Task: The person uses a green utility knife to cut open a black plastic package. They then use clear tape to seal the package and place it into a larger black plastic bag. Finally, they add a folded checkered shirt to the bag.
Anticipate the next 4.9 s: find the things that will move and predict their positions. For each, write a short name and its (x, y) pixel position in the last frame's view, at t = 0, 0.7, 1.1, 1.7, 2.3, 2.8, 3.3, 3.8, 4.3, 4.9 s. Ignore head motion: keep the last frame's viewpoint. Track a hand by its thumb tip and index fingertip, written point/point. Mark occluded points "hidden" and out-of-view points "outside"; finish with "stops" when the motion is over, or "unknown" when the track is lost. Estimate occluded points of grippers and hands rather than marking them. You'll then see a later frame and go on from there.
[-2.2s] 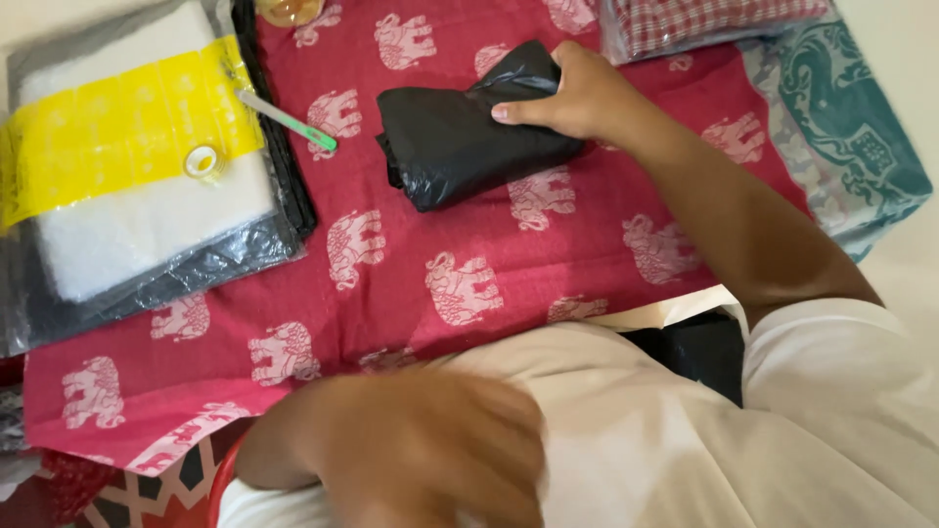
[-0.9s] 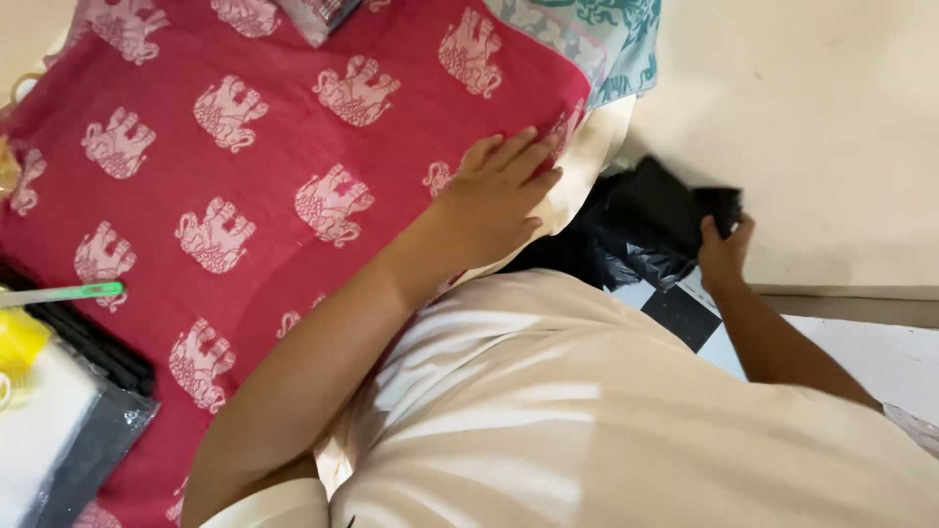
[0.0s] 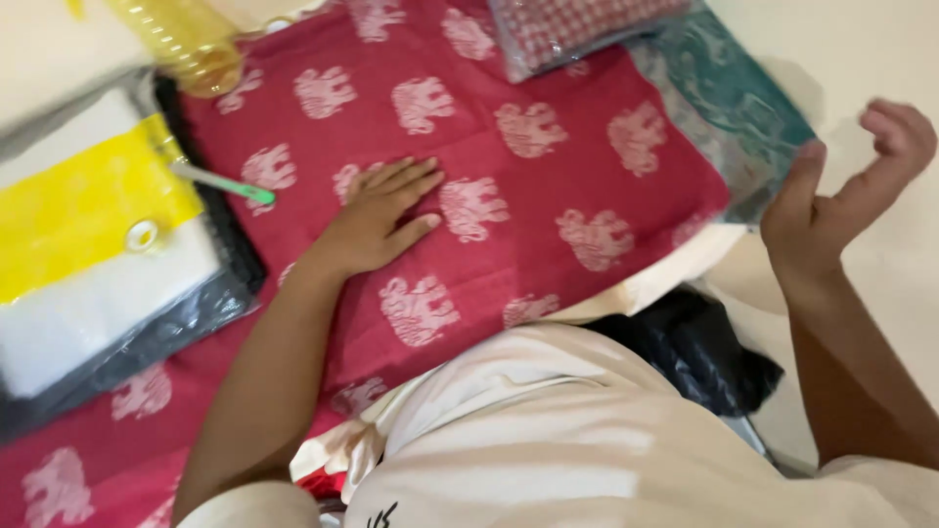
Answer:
green utility knife: (223, 182) (223, 182) (212, 187) (77, 165) hidden hidden hidden hidden hidden hidden
clear pack of bags with yellow label: (103, 235) (103, 235) (103, 235) (103, 235) (20, 283) (16, 284) (17, 290) (16, 287) (8, 302) outside
left hand: (437, 218)/(445, 173) (267, 172)/(257, 146) (164, 163)/(132, 189) (63, 168)/(71, 190) (183, 186)/(74, 188) (133, 191)/(84, 196) (131, 182)/(82, 194) (152, 201)/(88, 200) (178, 202)/(88, 196) (136, 218)/(113, 217)
right hand: (818, 140)/(855, 118) (366, 171)/(361, 140) (361, 164)/(356, 137) (362, 166)/(355, 139) (362, 166)/(356, 140) (364, 167)/(356, 141) (366, 175)/(334, 169) (225, 198)/(208, 192) (214, 214)/(179, 209) (219, 220)/(180, 221)

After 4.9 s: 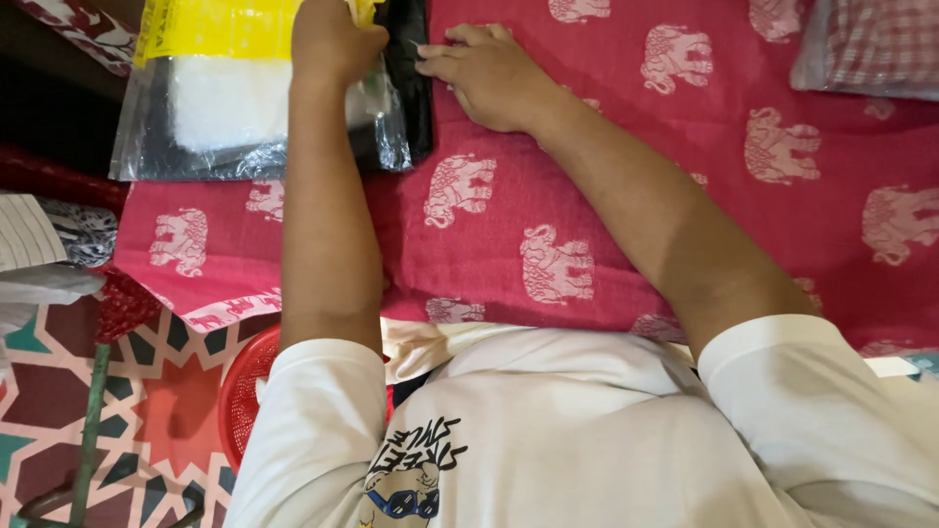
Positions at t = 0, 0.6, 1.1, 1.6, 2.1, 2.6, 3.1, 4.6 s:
clear pack of bags with yellow label: (235, 66) (225, 69) (224, 68) (229, 68) (225, 66) (227, 66) (222, 64) (207, 60)
left hand: (371, 35)/(354, 23) (362, 31)/(355, 24) (366, 28)/(352, 26) (366, 30)/(360, 27) (365, 25)/(359, 25) (358, 29)/(358, 23) (358, 29)/(352, 31) (339, 28)/(316, 25)
right hand: (452, 82)/(417, 63) (445, 107)/(414, 110) (439, 91)/(428, 74) (454, 79)/(420, 62) (452, 94)/(391, 61) (445, 97)/(390, 65) (440, 100)/(418, 77) (430, 132)/(409, 99)

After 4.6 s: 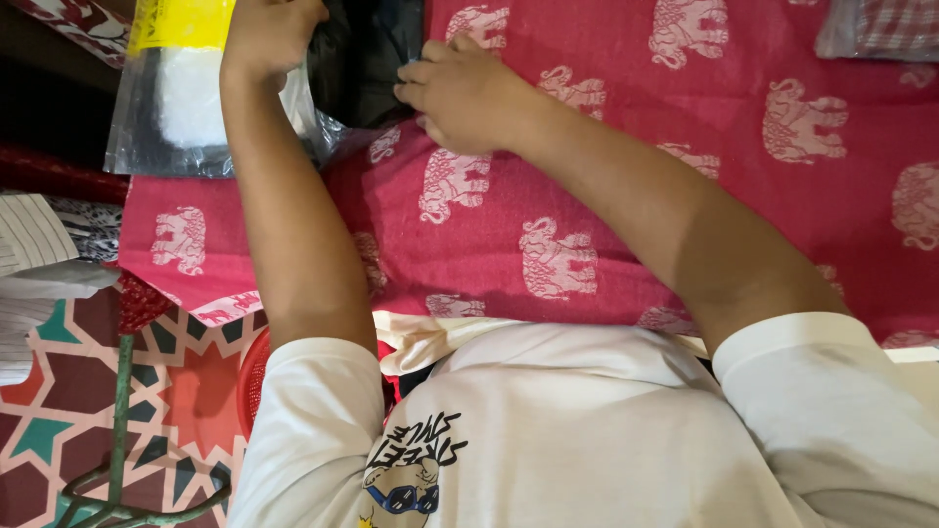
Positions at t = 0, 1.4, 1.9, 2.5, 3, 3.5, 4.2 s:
clear pack of bags with yellow label: (188, 62) (233, 57) (224, 57) (185, 56) (221, 53) (209, 53) (178, 49)
left hand: (321, 16)/(297, 15) (432, 18)/outside (365, 5)/outside outside (395, 24)/(367, 2) (358, 2)/outside outside
right hand: (418, 124)/(395, 89) (460, 22)/(441, 7) (428, 38)/outside (423, 42)/outside (436, 32)/outside (456, 9)/outside (419, 40)/(408, 32)

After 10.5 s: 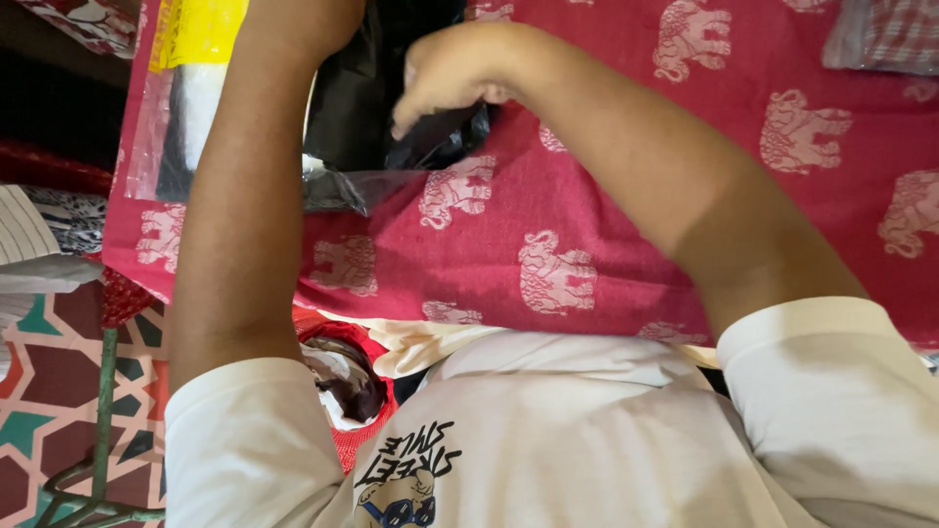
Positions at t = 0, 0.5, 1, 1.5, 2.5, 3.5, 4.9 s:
large black plastic bag: (437, 135) (457, 129) (443, 148) (466, 126) (431, 117) (436, 107) (468, 63)
right hand: (396, 137)/(430, 120) (485, 87)/(455, 88) (442, 170)/(425, 134) (477, 188)/(456, 175) (428, 88)/(433, 96) (430, 85)/(436, 86) (543, 34)/(548, 40)

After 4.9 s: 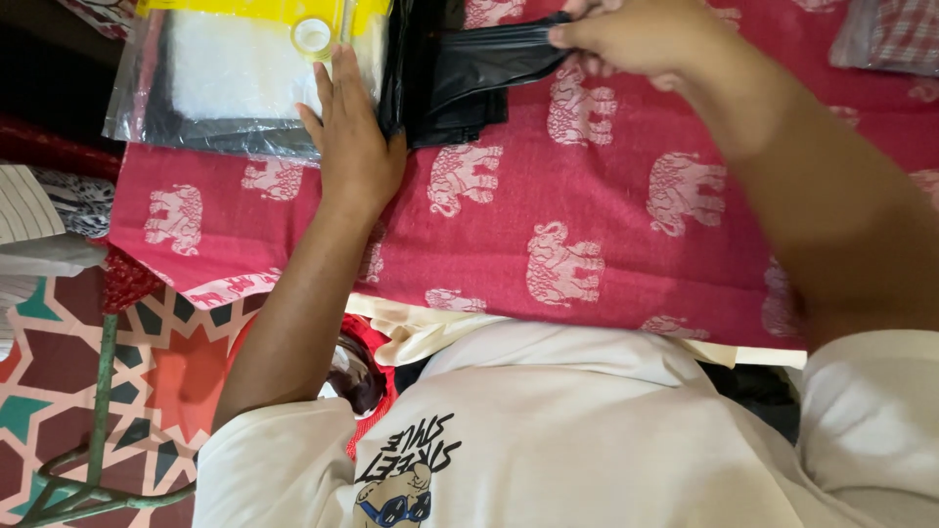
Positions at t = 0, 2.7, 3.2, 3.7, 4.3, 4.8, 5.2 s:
clear pack of bags with yellow label: (246, 44) (240, 1) stops
large black plastic bag: (477, 62) (661, 32) (568, 33) (560, 80) (539, 74) (512, 83) (531, 58)
left hand: (394, 131)/(344, 52) (700, 118)/(710, 112) (393, 98)/(372, 144) outside outside outside outside

